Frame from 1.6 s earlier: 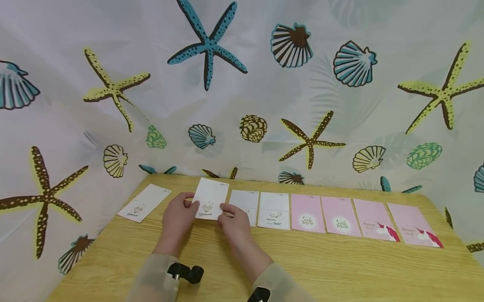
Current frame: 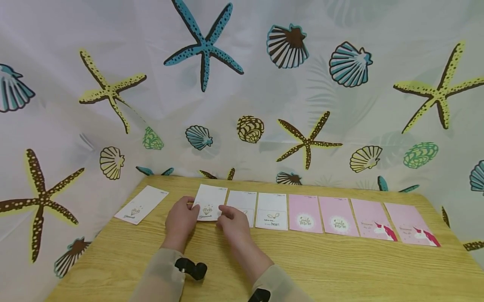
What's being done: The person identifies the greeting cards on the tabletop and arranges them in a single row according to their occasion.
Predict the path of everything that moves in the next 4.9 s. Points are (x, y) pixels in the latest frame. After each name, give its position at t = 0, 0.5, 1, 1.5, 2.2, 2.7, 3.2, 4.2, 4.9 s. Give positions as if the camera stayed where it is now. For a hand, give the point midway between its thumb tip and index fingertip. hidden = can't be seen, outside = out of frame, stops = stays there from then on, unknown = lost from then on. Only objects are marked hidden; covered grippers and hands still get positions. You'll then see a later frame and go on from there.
white greeting card with gold heart design: (142, 205) (142, 205) (142, 205) (142, 205) (142, 205) (143, 204) (143, 205) (144, 204) (157, 201)
left hand: (189, 198) (189, 199) (189, 200) (185, 198) (150, 195) (134, 199) (129, 200) (131, 203) (136, 198)
right hand: (209, 206) (210, 205) (210, 205) (209, 204) (195, 210) (187, 214) (179, 221) (181, 218) (189, 212)

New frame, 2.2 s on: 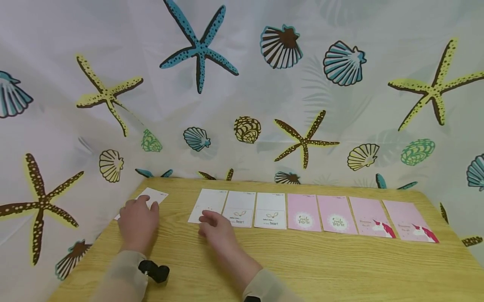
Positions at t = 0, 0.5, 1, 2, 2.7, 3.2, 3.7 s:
white greeting card with gold heart design: (144, 205) (143, 206) (142, 207) (144, 206) (157, 202) (175, 199) (180, 201)
left hand: (149, 196) (134, 201) (129, 201) (131, 205) (136, 200) (153, 197) (158, 199)
right hand: (193, 211) (185, 215) (178, 222) (180, 219) (188, 213) stops

